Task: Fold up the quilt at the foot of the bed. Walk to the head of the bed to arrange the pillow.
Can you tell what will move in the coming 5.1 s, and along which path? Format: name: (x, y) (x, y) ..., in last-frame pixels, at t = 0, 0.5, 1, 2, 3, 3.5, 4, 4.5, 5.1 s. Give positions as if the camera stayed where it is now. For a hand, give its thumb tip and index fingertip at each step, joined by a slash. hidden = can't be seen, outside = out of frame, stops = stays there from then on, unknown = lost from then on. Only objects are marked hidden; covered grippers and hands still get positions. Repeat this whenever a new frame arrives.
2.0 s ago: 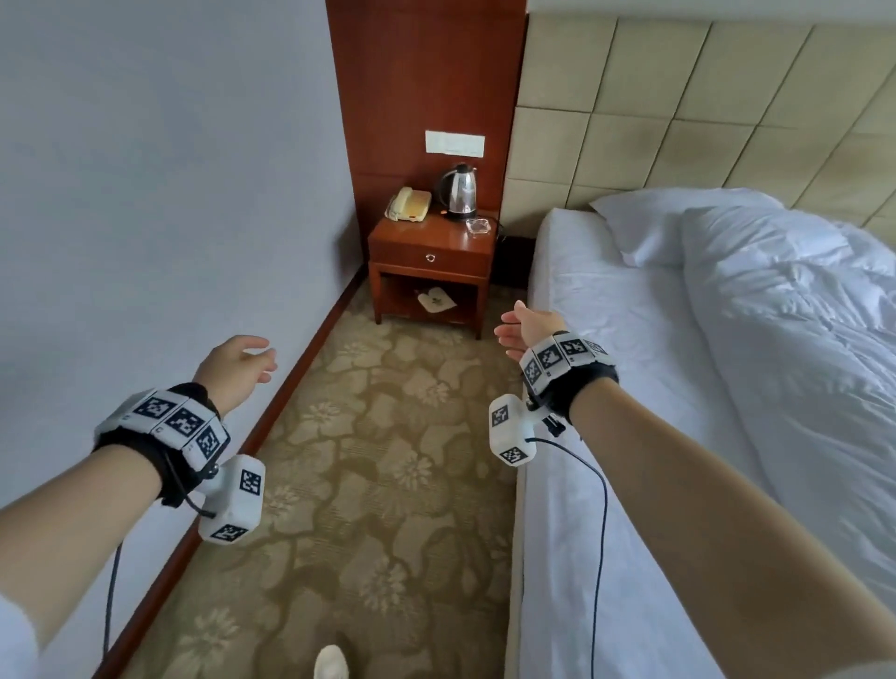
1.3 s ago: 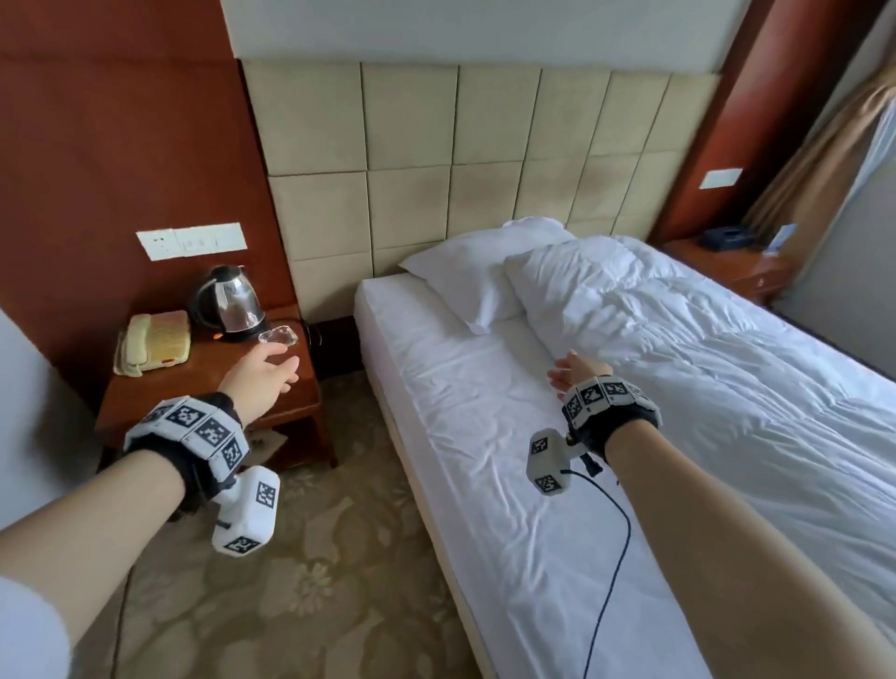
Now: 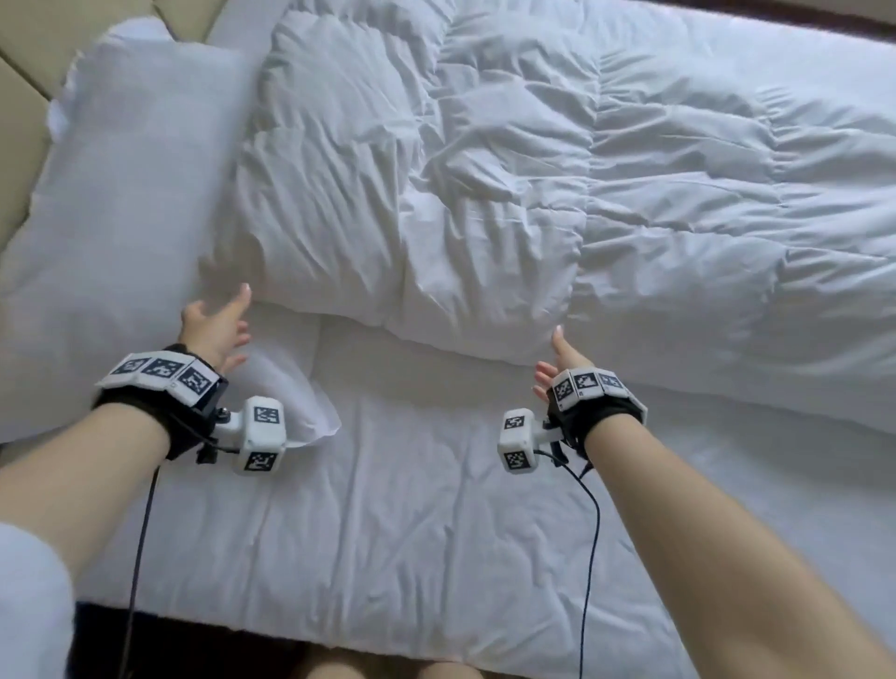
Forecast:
white quilt: (602, 210) (570, 206) (552, 193) (705, 255) (633, 186) stops
left hand: (245, 285)/(204, 303) (260, 234)/(262, 236) (106, 187)/(104, 189) (495, 191)/(489, 195) outside outside outside outside outside
right hand: (548, 324)/(537, 357) (546, 300)/(537, 302) (516, 316)/(508, 321) (780, 409)/(775, 418) outside outside outside outside outside

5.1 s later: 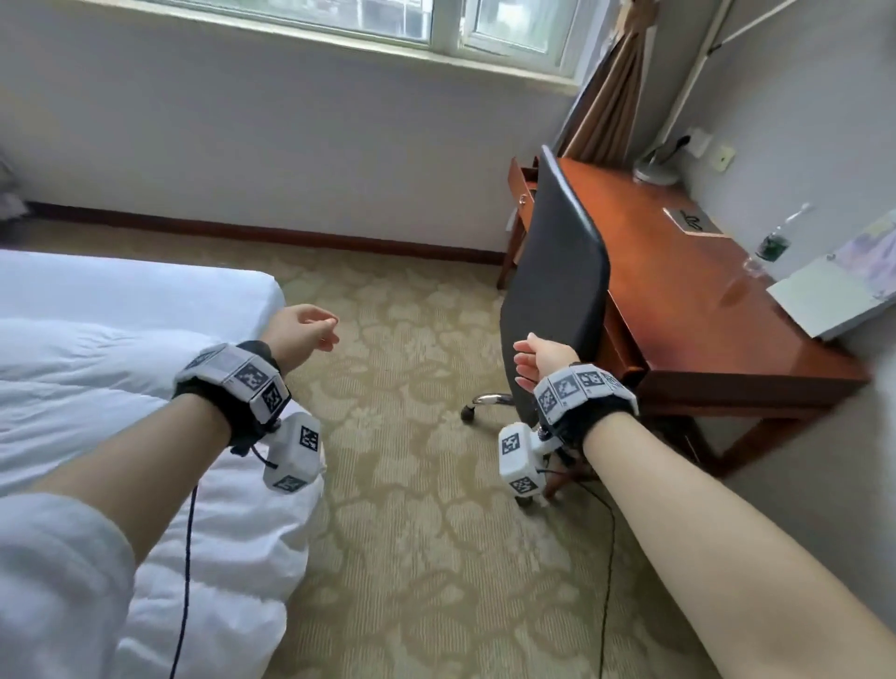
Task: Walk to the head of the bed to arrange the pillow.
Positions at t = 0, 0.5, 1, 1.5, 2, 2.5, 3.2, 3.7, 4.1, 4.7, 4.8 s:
white quilt: (98, 399) (98, 399) (98, 399) (98, 399) (98, 399) (98, 399) outside outside outside outside outside
left hand: (333, 321)/(337, 324) (268, 187)/(282, 195) (198, 93)/(213, 100) (54, 83)/(73, 88) outside outside outside outside outside outside outside
right hand: (530, 334)/(515, 347) (414, 165)/(407, 172) (318, 88)/(314, 91) (147, 50)/(152, 59) outside outside outside outside outside outside outside

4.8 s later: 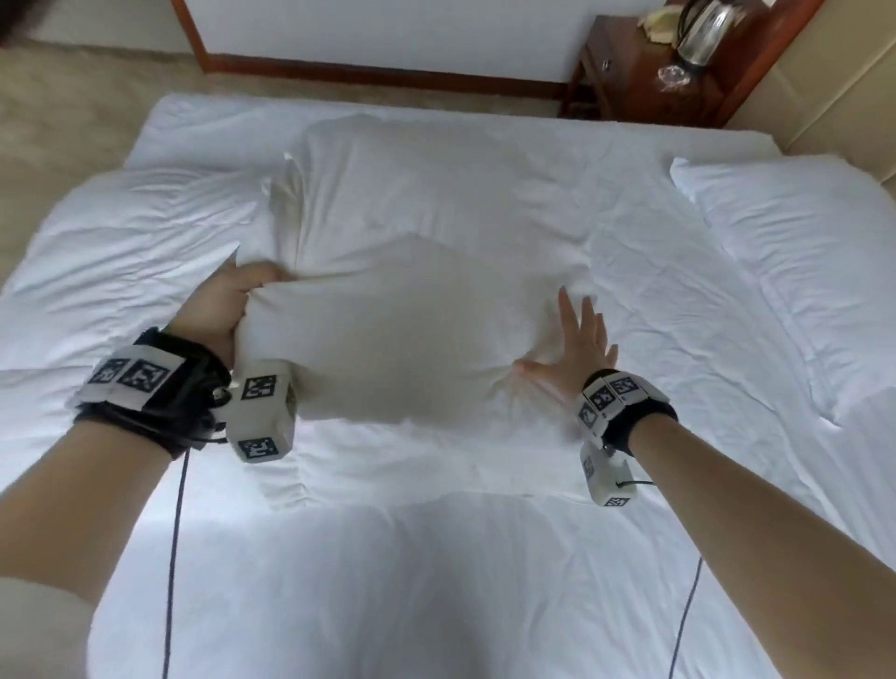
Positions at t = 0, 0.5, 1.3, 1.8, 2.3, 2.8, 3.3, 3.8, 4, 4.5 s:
white quilt: (364, 301) (329, 298) (329, 298) (329, 298) (329, 298) outside outside outside outside outside
left hand: (283, 284)/(293, 284) (220, 438)/(199, 417) outside outside outside outside outside outside outside outside
right hand: (508, 365)/(560, 287) (457, 408)/(478, 364) (160, 582)/(196, 510) outside outside outside outside outside outside outside

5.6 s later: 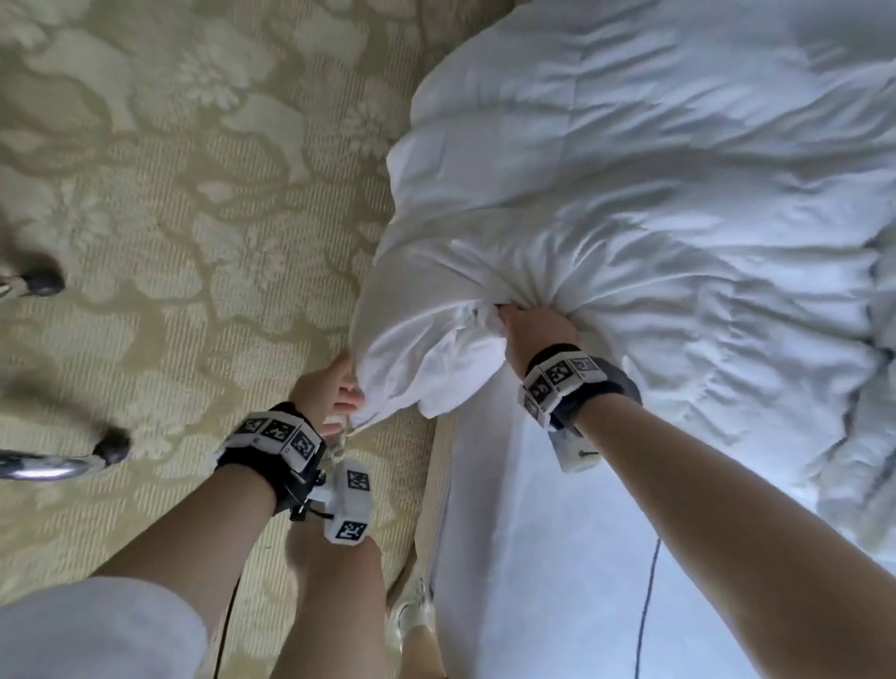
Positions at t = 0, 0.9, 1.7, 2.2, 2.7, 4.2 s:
white quilt: (672, 238) (819, 302) outside outside outside (834, 255)
left hand: (355, 348)/(369, 393) (524, 596)/(470, 527) outside outside outside outside
right hand: (521, 334)/(503, 314) outside outside outside outside outside

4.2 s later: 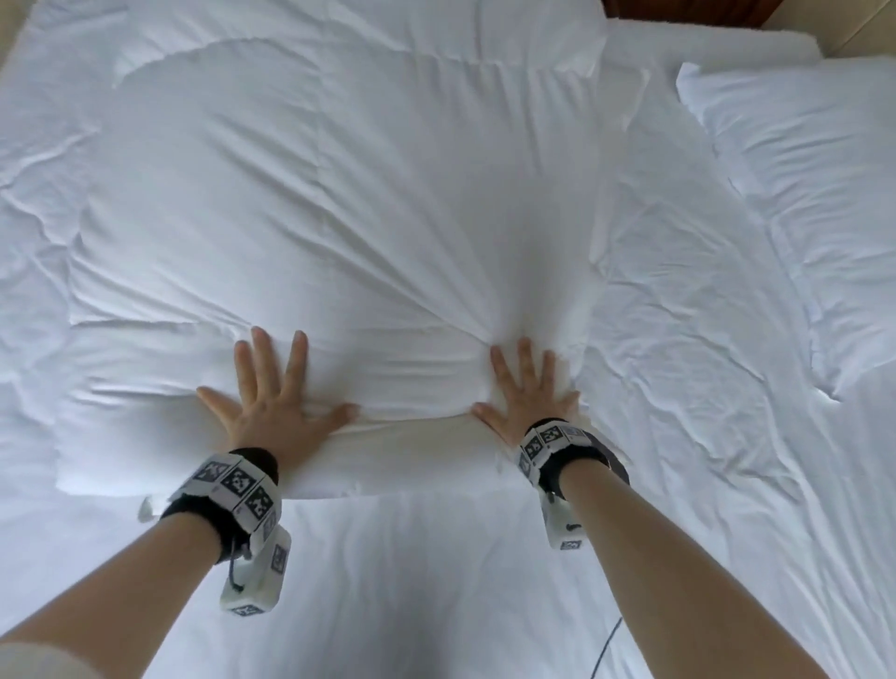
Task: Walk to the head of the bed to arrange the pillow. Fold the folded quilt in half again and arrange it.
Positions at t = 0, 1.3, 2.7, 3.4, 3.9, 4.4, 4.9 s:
white quilt: (350, 224) (363, 80) stops

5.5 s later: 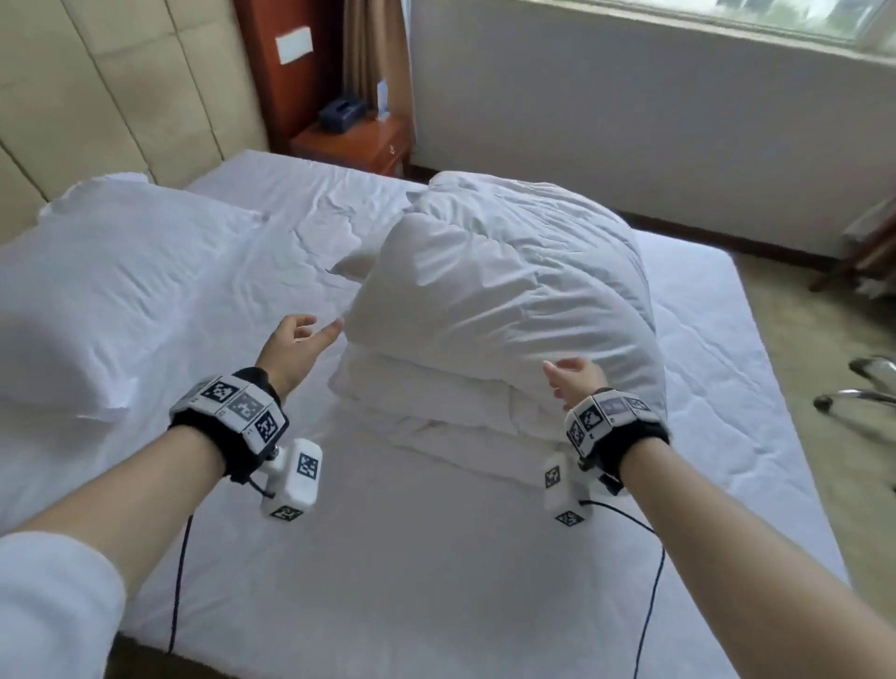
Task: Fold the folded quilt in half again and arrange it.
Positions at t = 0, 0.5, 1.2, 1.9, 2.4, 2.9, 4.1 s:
white quilt: (504, 315) (504, 315) (508, 295) (501, 302) (513, 313) (488, 323) (486, 361)
left hand: (341, 319)/(321, 318) (377, 260)/(362, 255) (362, 286)/(367, 276) (348, 302)/(341, 321) (396, 272)/(390, 279) (369, 337)/(353, 345) (442, 319)/(420, 300)
right hand: (538, 361)/(551, 366) (530, 362)/(540, 378) (399, 278)/(391, 274) (460, 290)/(463, 280) (599, 397)/(614, 452) (552, 418)/(557, 423) (515, 356)/(552, 344)

